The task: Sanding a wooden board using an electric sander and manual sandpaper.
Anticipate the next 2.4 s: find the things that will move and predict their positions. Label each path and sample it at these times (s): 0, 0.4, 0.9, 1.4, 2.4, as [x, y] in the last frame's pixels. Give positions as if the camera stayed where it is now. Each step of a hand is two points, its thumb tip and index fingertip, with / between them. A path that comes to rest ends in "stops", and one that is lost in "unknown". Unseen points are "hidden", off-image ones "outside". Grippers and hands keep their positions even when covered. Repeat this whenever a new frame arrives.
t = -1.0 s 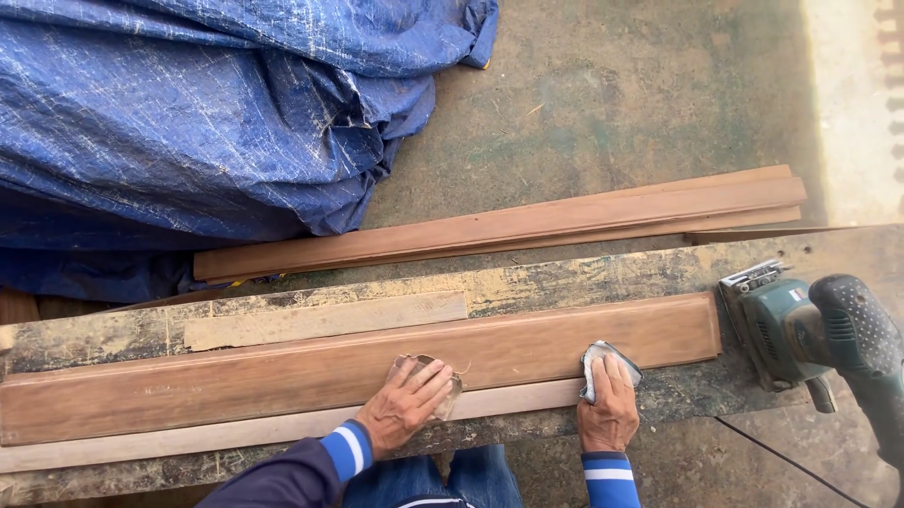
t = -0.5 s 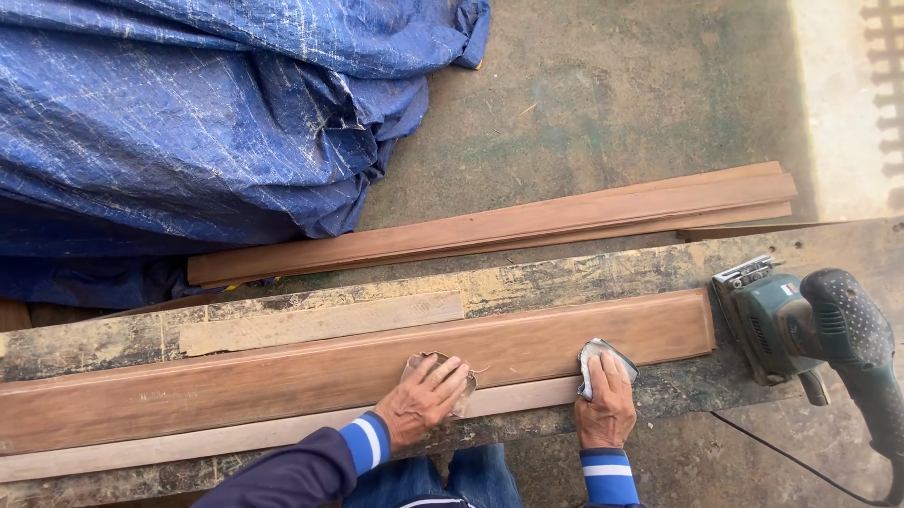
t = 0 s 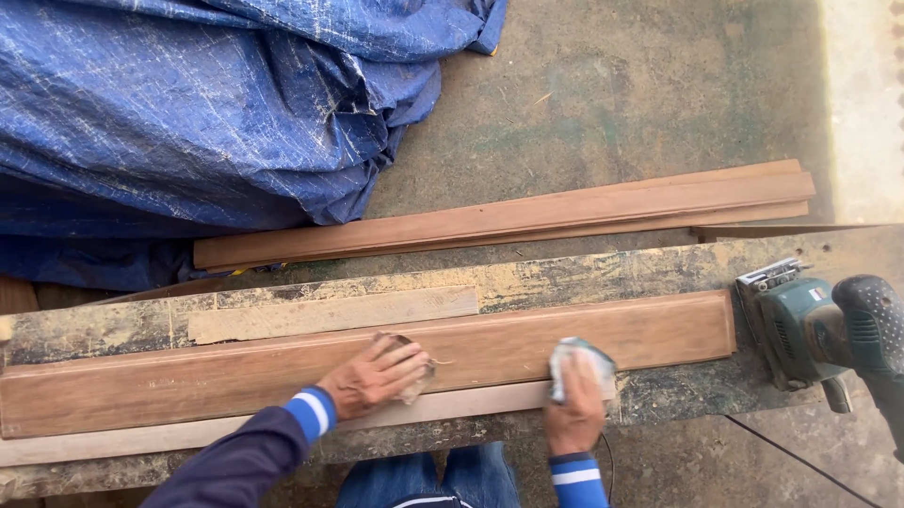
worn brown sandpaper piece: [404, 365] [386, 365] [372, 360] [614, 356] [292, 373]
folded blue-white sandpaper: [582, 367] [625, 371] [628, 340] [705, 355] [478, 356]
left hand: [398, 383]/[423, 367] [378, 394]/[404, 366] [368, 386]/[392, 359] [608, 380]/[631, 356] [322, 372]/[291, 353]
right hand: [559, 374]/[566, 357] [592, 376]/[597, 363] [617, 351]/[619, 329] [695, 367]/[701, 348] [485, 377]/[458, 361]

